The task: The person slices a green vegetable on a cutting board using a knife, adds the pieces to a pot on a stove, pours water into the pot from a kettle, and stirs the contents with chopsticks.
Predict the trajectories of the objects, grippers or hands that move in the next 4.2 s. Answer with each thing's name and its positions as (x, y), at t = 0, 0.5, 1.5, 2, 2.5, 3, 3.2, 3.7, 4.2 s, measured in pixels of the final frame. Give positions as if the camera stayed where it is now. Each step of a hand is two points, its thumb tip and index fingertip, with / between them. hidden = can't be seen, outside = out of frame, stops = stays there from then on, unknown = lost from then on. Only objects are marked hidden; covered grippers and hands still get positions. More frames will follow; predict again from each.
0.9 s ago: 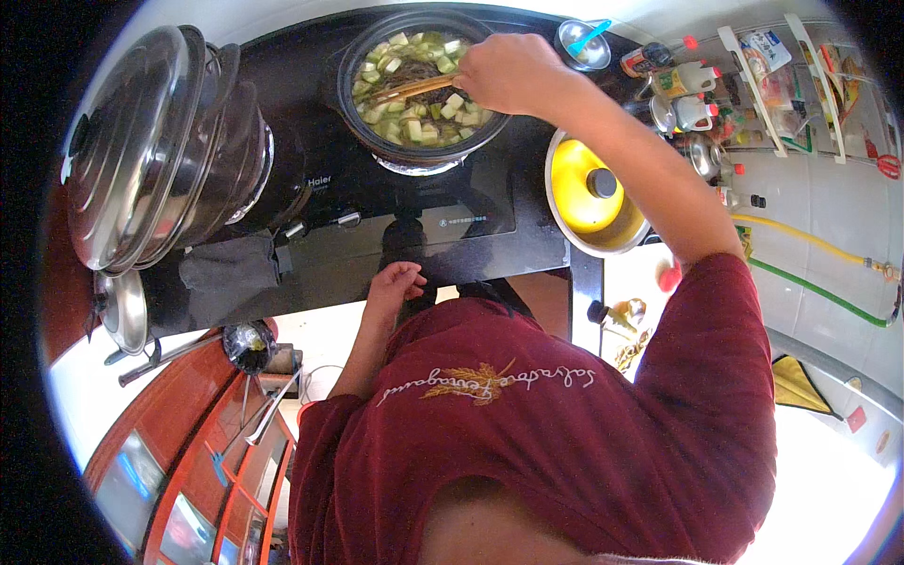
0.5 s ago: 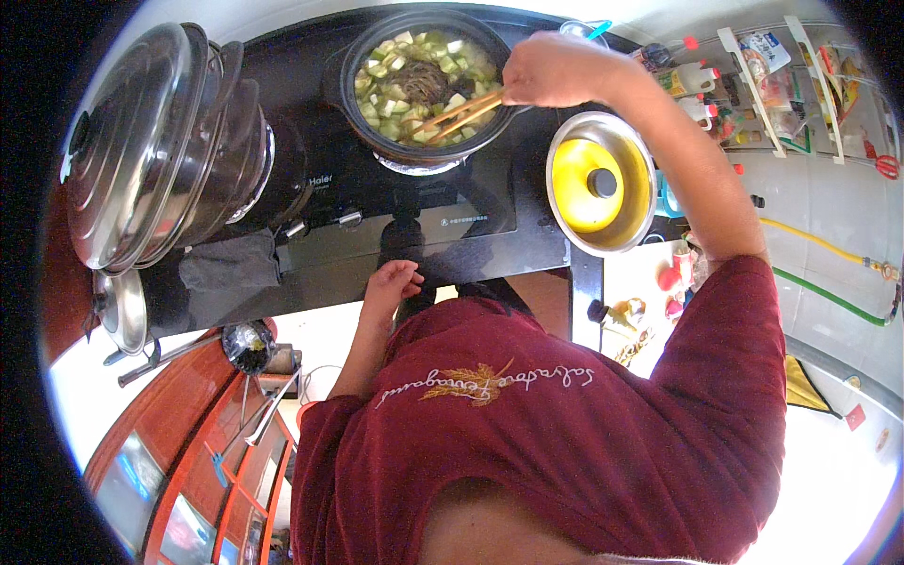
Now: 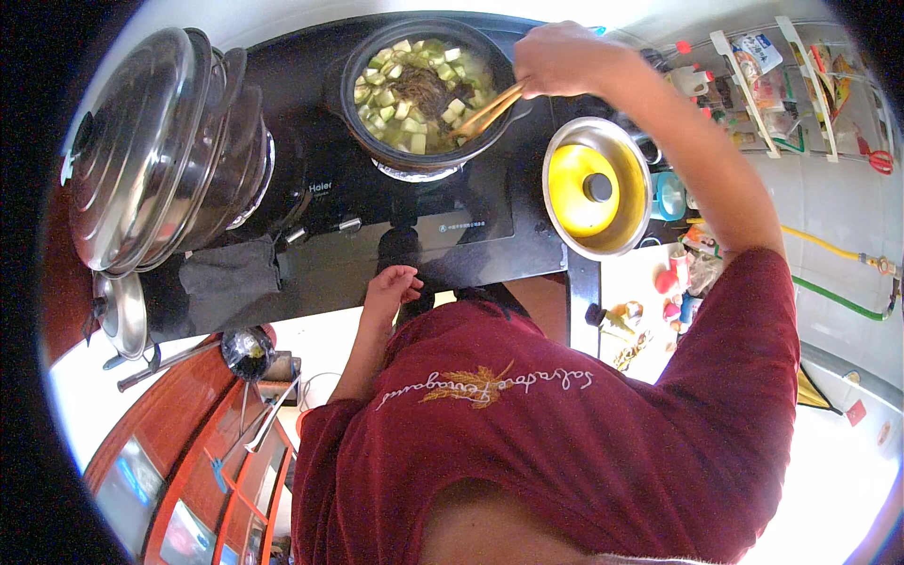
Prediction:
pair of wooden chopsticks: (492, 109) (479, 35) (436, 72) (464, 50) (471, 96) (581, 106) (627, 174) (618, 195) (619, 215)
left hand: (410, 271)/(416, 271) (410, 272)/(416, 271) (414, 275)/(420, 274) (421, 275)/(426, 274) (423, 273)/(428, 270) (438, 269)/(442, 267) (451, 269)/(455, 269) (484, 273)/(485, 275) (466, 272)/(469, 273)
right hand: (525, 88)/(537, 78) (529, 48)/(538, 43) (486, 79)/(485, 76) (501, 62)/(509, 60) (511, 102)/(529, 100) (625, 156)/(617, 164) (648, 208)/(629, 218) (610, 227)/(615, 226) (611, 250)/(617, 247)

